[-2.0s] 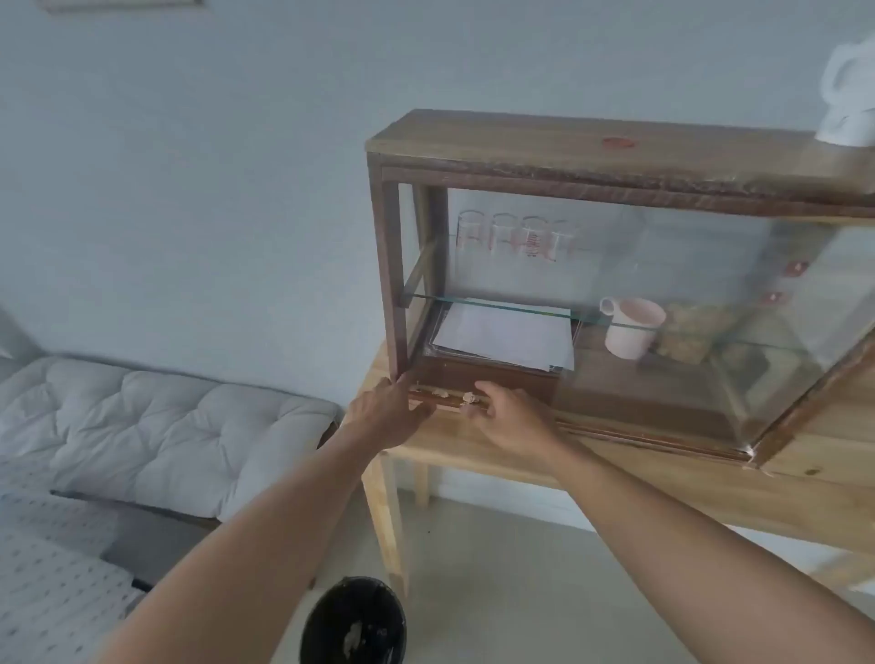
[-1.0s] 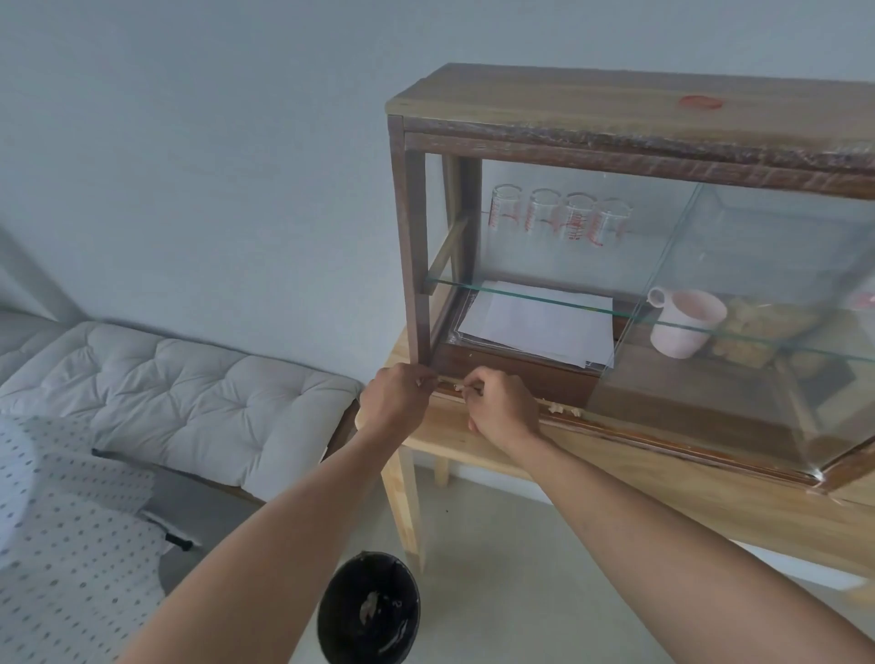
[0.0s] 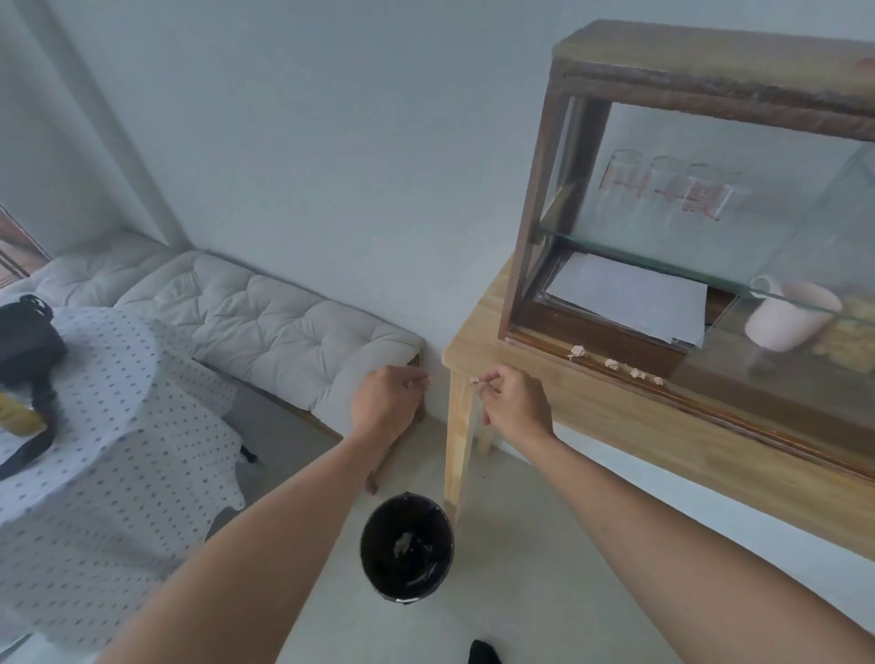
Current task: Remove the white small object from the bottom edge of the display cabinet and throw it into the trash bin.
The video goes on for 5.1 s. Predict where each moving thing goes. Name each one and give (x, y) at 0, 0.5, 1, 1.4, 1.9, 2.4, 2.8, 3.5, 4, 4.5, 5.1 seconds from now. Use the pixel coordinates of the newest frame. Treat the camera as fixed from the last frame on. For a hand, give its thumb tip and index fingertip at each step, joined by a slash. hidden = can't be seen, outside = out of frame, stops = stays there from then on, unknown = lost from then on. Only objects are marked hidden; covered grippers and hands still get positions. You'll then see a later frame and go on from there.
small white crumpled scrap: (425, 381) (376, 459) (369, 497) (388, 511) hidden hidden hidden hidden hidden hidden hidden
small white crumpled scrap: (476, 381) (420, 454) (407, 486) (395, 510) hidden hidden hidden hidden hidden hidden hidden
small white crumpled wad: (577, 352) (577, 352) (577, 352) (577, 352) (577, 352) (577, 352) (577, 352) (577, 352) (568, 347) (504, 354) (392, 425)
small white crumpled wad: (611, 364) (611, 364) (611, 364) (611, 364) (611, 364) (611, 364) (611, 364) (611, 364) (612, 364) (562, 373) (436, 423)
left hand: (424, 374)/(428, 370) (372, 457)/(378, 454) (362, 496)/(370, 494) (370, 500)/(370, 490) (382, 477)/(366, 454) (421, 411)/(407, 392) (509, 379)/(495, 341) (590, 356)/(590, 334) (573, 347)/(570, 341) (511, 353)/(507, 349) (389, 425)/(389, 421)
right hand: (478, 381)/(480, 393) (424, 453)/(427, 462) (407, 479)/(413, 488) (416, 481)/(420, 476) (422, 465)/(431, 451) (489, 420)/(500, 404) (575, 385)/(582, 373) (612, 366)/(618, 350) (616, 365)/(613, 369) (561, 371)/(562, 383) (436, 424)/(439, 433)

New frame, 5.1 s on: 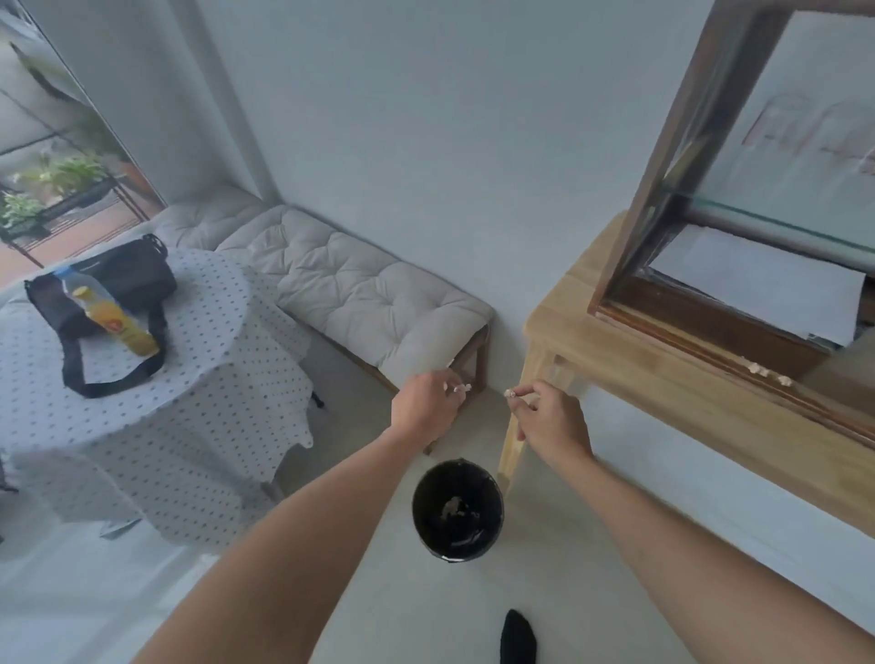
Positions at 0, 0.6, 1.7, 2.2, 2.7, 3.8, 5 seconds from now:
small white crumpled wad: (463, 389) (436, 462) hidden hidden hidden hidden hidden
small white crumpled wad: (510, 393) (467, 450) hidden hidden hidden hidden hidden
small white crumpled scrap: (753, 367) (753, 367) (753, 367) (753, 367) (753, 367) (748, 364) (597, 350)
small white crumpled scrap: (764, 372) (764, 372) (764, 372) (764, 372) (764, 372) (774, 376) (694, 374)
left hand: (460, 388)/(461, 385) (433, 449)/(433, 447) (456, 384)/(446, 360) (551, 346)/(546, 319) (684, 346)/(681, 314) (754, 362)/(753, 364) (614, 352)/(608, 357)
right hand: (511, 394)/(513, 403) (467, 448)/(470, 454) (523, 393)/(531, 383) (637, 367)/(641, 356) (764, 370)/(771, 361) (795, 404)/(788, 396) (696, 378)/(692, 377)

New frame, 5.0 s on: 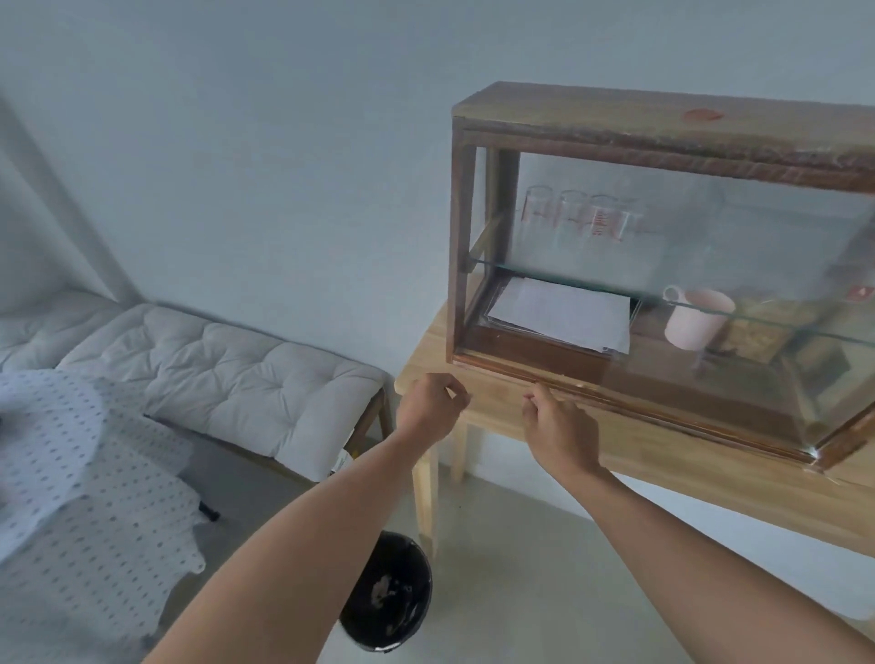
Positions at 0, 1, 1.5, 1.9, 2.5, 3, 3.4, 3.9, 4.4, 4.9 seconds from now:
small white crumpled scrap: (455, 394) (344, 530) hidden hidden hidden hidden hidden hidden hidden hidden
small white crumpled scrap: (529, 397) (375, 525) hidden hidden hidden hidden hidden hidden hidden hidden
tiny white crumpled ball: (580, 385) (580, 385) (580, 385) (580, 385) (578, 384) (576, 384) (541, 383) (392, 476) (364, 556) hidden
left hand: (468, 392)/(464, 398) (343, 527)/(343, 523) (345, 498)/(337, 489) (398, 425)/(390, 410) (477, 410)/(467, 395) (453, 412)/(444, 399) (416, 426)/(405, 411) (334, 475)/(323, 459) (255, 571)/(231, 559) (316, 480)/(299, 460)
right hand: (530, 400)/(528, 400) (376, 513)/(376, 513) (385, 472)/(389, 462) (440, 412)/(447, 408) (588, 386)/(587, 385) (581, 389)/(575, 392) (549, 383)/(547, 388) (395, 471)/(400, 476) (364, 524)/(363, 519) (412, 458)/(413, 449)

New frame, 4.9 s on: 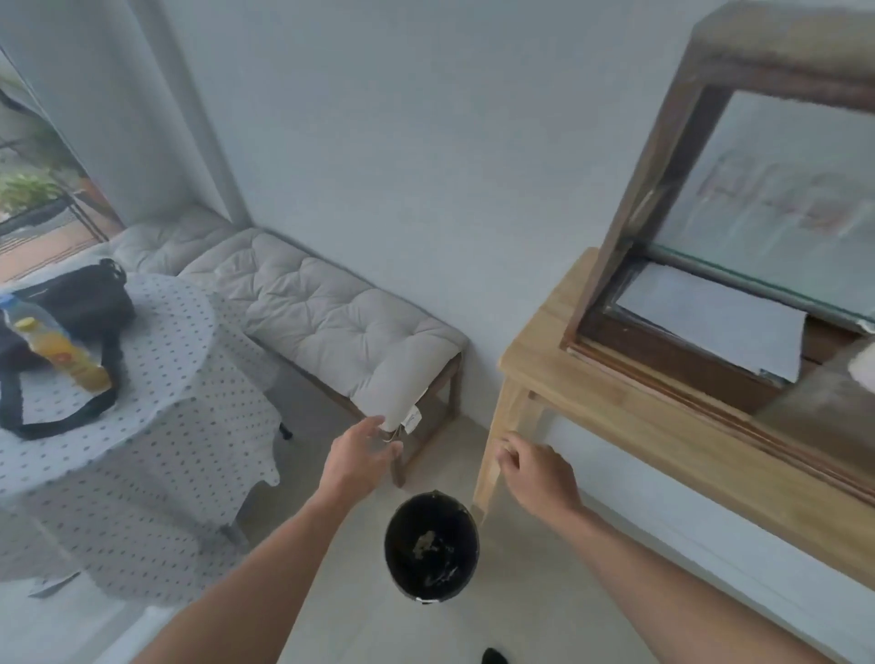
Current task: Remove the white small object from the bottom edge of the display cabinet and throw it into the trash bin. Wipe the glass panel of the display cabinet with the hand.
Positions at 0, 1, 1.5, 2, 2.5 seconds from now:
sliding glass cabinet door: (827, 397) outside outside (817, 309) (748, 278)
left hand: (400, 443)/(384, 418) (632, 334)/(593, 258) (622, 339)/(594, 259) (581, 344)/(599, 254) (563, 341)/(596, 256)
right hand: (501, 444)/(500, 433) outside outside (756, 345)/(826, 233) (686, 324)/(748, 204)

